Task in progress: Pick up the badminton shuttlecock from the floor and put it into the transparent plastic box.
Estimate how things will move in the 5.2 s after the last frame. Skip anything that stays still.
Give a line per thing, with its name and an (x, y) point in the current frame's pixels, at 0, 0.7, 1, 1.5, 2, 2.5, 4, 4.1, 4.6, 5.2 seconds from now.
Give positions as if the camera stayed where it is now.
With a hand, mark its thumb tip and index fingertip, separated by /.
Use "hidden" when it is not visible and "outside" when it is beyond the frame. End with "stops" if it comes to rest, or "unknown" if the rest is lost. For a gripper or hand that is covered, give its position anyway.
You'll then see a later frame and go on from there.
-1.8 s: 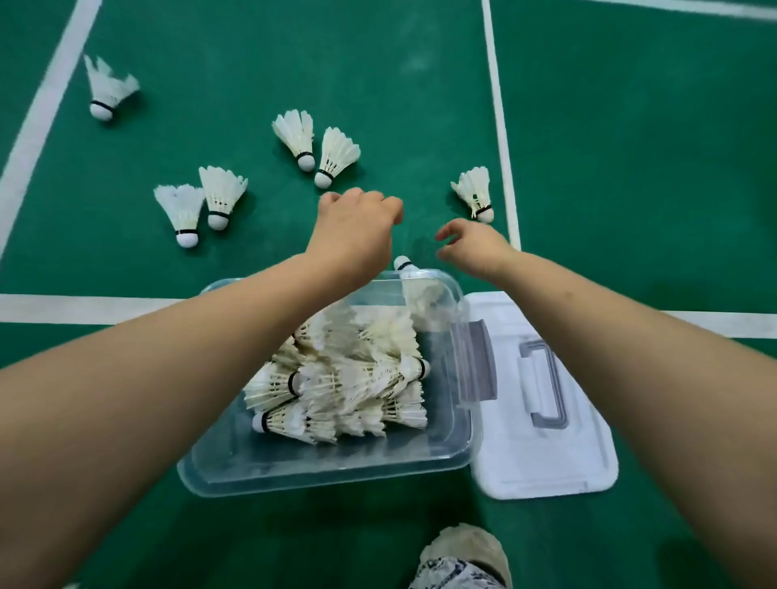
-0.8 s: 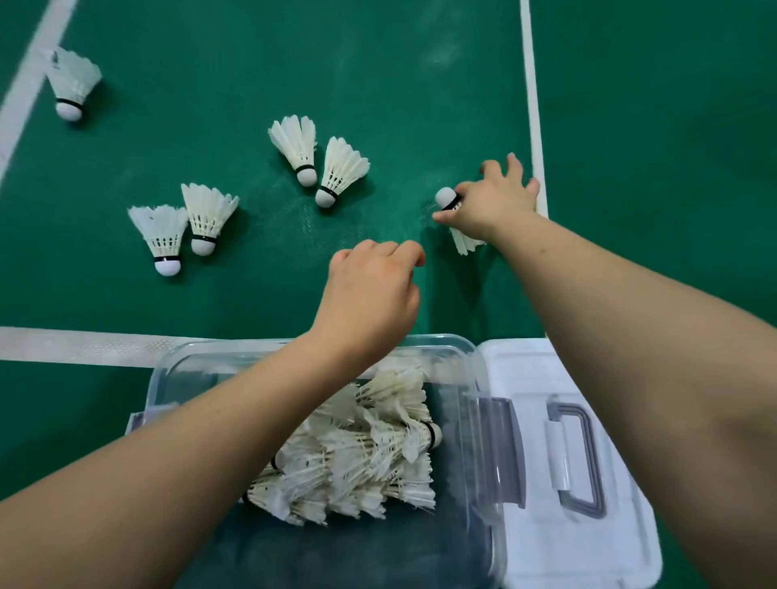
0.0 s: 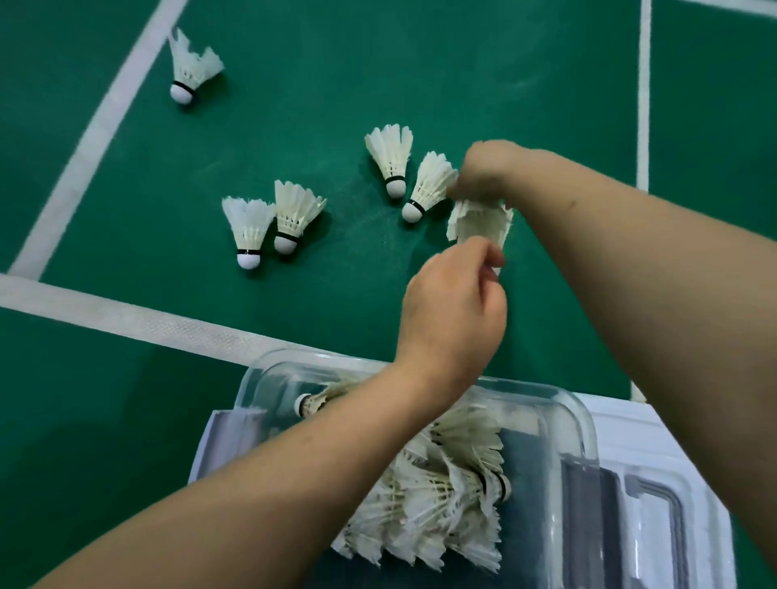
white feather shuttlecock: (480, 219) (456, 223) (490, 225) (524, 312) (579, 473) (616, 460) (537, 509) (521, 468) (517, 455) (495, 451)
white feather shuttlecock: hidden (430, 255) (452, 253) (449, 359) (468, 524) hidden hidden hidden hidden hidden
left hand: (480, 277)/(494, 263) (481, 281)/(494, 263) (467, 313)/(485, 297) (445, 358)/(389, 255) (508, 479)/(507, 363) (423, 433)/(472, 398) (501, 489)/(492, 432) (496, 471)/(489, 409) (505, 456)/(489, 395) (498, 492)/(510, 441)
right hand: (453, 190)/(475, 196) (442, 200)/(462, 201) (471, 177)/(519, 143) (481, 199)/(558, 108) (523, 340)/(542, 320) (575, 332)/(570, 354) (489, 475)/(496, 342) (501, 437)/(518, 323) (510, 400)/(520, 327) (502, 389)/(508, 340)

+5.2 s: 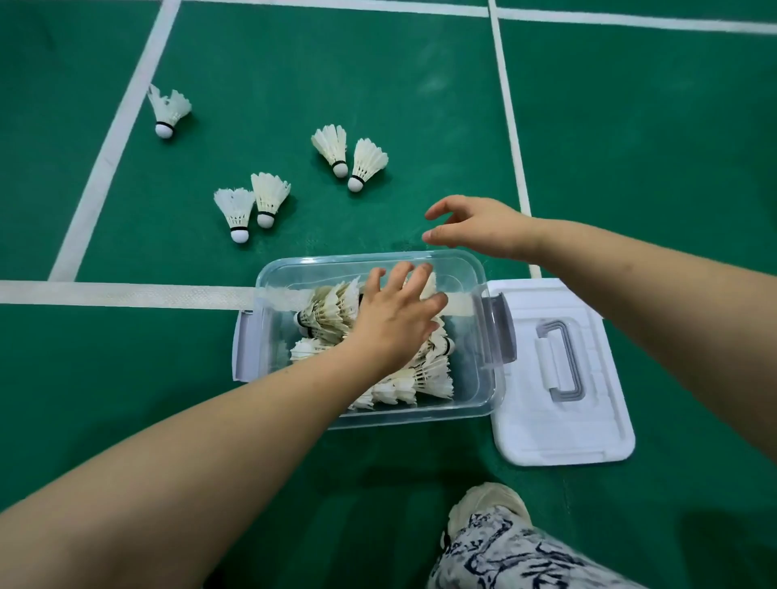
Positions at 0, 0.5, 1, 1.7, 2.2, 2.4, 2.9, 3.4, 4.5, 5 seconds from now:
white feather shuttlecock: (333, 149) (333, 149) (333, 149) (309, 159) (316, 150) (317, 128) (340, 226) (319, 321) (333, 368) (327, 377)
white feather shuttlecock: (365, 164) (365, 164) (365, 164) (355, 164) (346, 164) (342, 164) (353, 265) (382, 331) (382, 350) (379, 368)
left hand: (438, 318)/(441, 290) (374, 239)/(363, 208) (329, 229)/(307, 203) (332, 236)/(311, 209) (337, 236)/(317, 206) (343, 229)/(322, 187) (377, 287)/(298, 174) (307, 352)/(318, 289) (356, 391)/(360, 328) (338, 389)/(350, 334)
right hand: (419, 238)/(422, 220) (365, 181)/(386, 152) (300, 166)/(321, 122) (321, 166)/(322, 146) (331, 156)/(327, 145) (332, 148)/(331, 131) (348, 276)/(354, 263) (402, 314)/(365, 319) (397, 326)/(377, 323) (391, 345)/(372, 350)

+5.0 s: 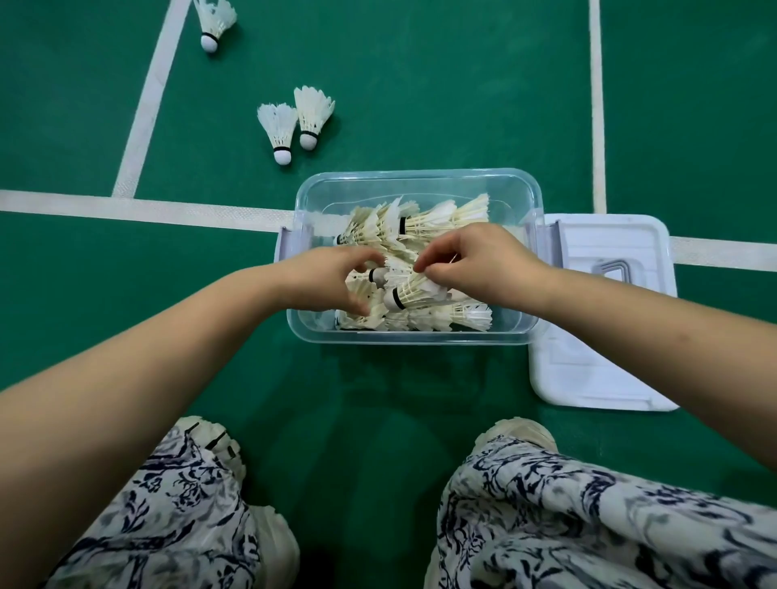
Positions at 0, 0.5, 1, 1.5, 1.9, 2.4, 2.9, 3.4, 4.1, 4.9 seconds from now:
white feather shuttlecock: (362, 299) (377, 303) (392, 308) (384, 303) hidden hidden hidden hidden hidden hidden
white feather shuttlecock: (415, 291) (426, 315) hidden hidden hidden hidden hidden hidden hidden hidden
white feather shuttlecock: (279, 131) (279, 131) (279, 131) (279, 131) (279, 131) (279, 131) (279, 131) (279, 131) (277, 133) (377, 67)
white feather shuttlecock: (312, 115) (312, 115) (312, 115) (312, 115) (312, 115) (312, 115) (312, 115) (312, 115) (347, 113) (412, 110)
left hand: (372, 308)/(388, 256) (414, 319)/(416, 278) (389, 312)/(413, 267) (374, 319)/(426, 240) (388, 305)/(382, 308) (397, 317)/(414, 309) (409, 212)/(401, 217) (366, 138)/(357, 147) (338, 150)/(326, 163) (374, 102)/(363, 113)
right hand: (429, 265)/(409, 269) (410, 293)/(389, 297) (420, 273)/(403, 275) (432, 244)/(417, 245) (408, 180)/(387, 182) (411, 214)/(391, 217) (393, 144)/(371, 154) (335, 91)/(330, 92) (268, 134)/(285, 113) (368, 59)/(400, 65)

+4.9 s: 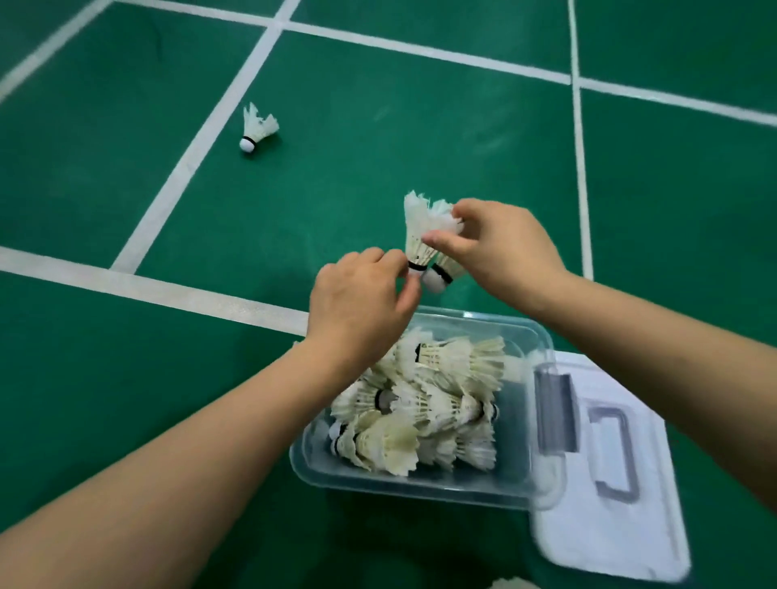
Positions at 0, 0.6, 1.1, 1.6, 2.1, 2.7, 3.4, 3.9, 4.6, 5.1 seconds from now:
white feather shuttlecock: (424, 231) (465, 385) (447, 442) (418, 449) hidden hidden hidden hidden hidden hidden
white feather shuttlecock: (447, 265) (489, 436) (506, 419) (472, 429) (450, 437) (436, 437) hidden hidden hidden hidden
frayed white shuttlecock: (255, 129) (255, 129) (255, 129) (255, 129) (255, 129) (255, 129) (255, 129) (255, 129) (255, 129) (281, 124)
left hand: (419, 264)/(403, 264) (483, 424)/(475, 338) (442, 473)/(470, 383) (408, 468)/(439, 403) (442, 460)/(460, 380) (443, 468)/(450, 394) (422, 313)/(412, 311) (343, 91)/(333, 95) (260, 137)/(248, 101) (283, 130)/(265, 107)
right hand: (419, 228)/(444, 232) (494, 424)/(490, 421) (526, 424)/(504, 398) (498, 442)/(475, 404) (476, 439)/(450, 417) (484, 419)/(486, 416) (415, 273)/(403, 267) (350, 93)/(347, 69) (258, 149)/(279, 125) (294, 159)/(318, 141)

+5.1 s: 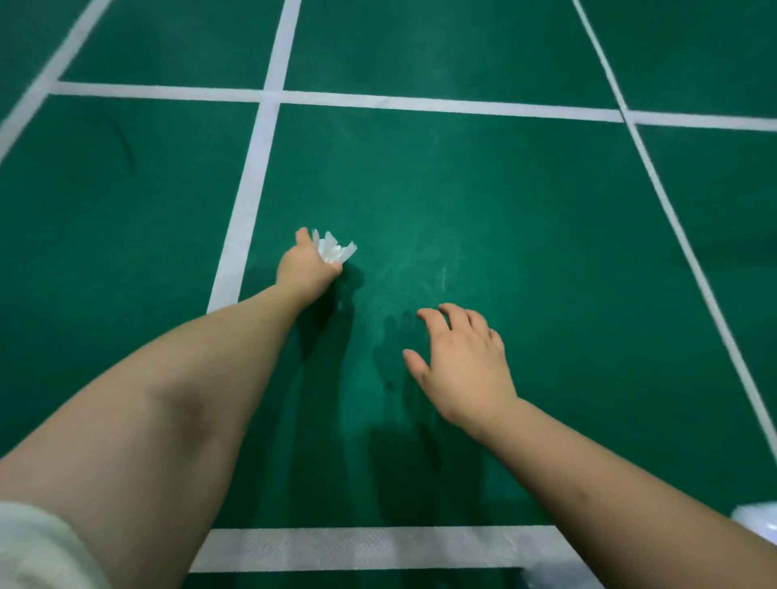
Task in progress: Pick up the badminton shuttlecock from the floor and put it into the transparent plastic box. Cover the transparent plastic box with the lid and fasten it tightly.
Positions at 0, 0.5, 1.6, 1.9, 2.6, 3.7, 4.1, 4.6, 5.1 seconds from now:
frayed white shuttlecock: (330, 251) (514, 322) outside outside outside hidden hidden hidden hidden
white plastic lid with handle: (758, 522) (758, 522) (758, 522) (758, 522) (758, 522) (758, 522) (758, 522) (704, 557) outside
left hand: (338, 264)/(305, 233) (511, 333)/(515, 336) outside outside outside outside outside outside outside
right hand: (404, 344)/(421, 302) (530, 345)/(555, 289) outside outside outside outside outside outside outside

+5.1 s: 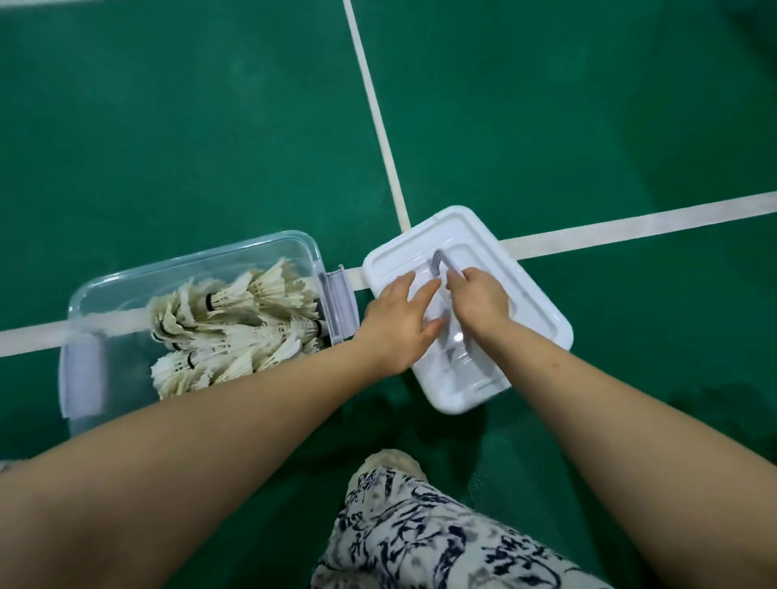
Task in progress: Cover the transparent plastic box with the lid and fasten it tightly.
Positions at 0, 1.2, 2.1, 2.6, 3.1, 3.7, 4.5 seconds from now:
white plastic lid with handle: (466, 308) (142, 330) (183, 343) (185, 342) (202, 337) stops
left hand: (441, 315)/(434, 272) (138, 316)/(126, 283) (179, 336)/(179, 297) (144, 320)/(144, 294) (105, 330)/(57, 337) (84, 330)/(90, 344) (71, 326)/(75, 328)
right hand: (456, 267)/(451, 287) (140, 300)/(183, 305) (188, 320)/(210, 317) (198, 305)/(206, 259) (298, 284)/(371, 259) (303, 283)/(307, 273) (301, 277)/(327, 257)

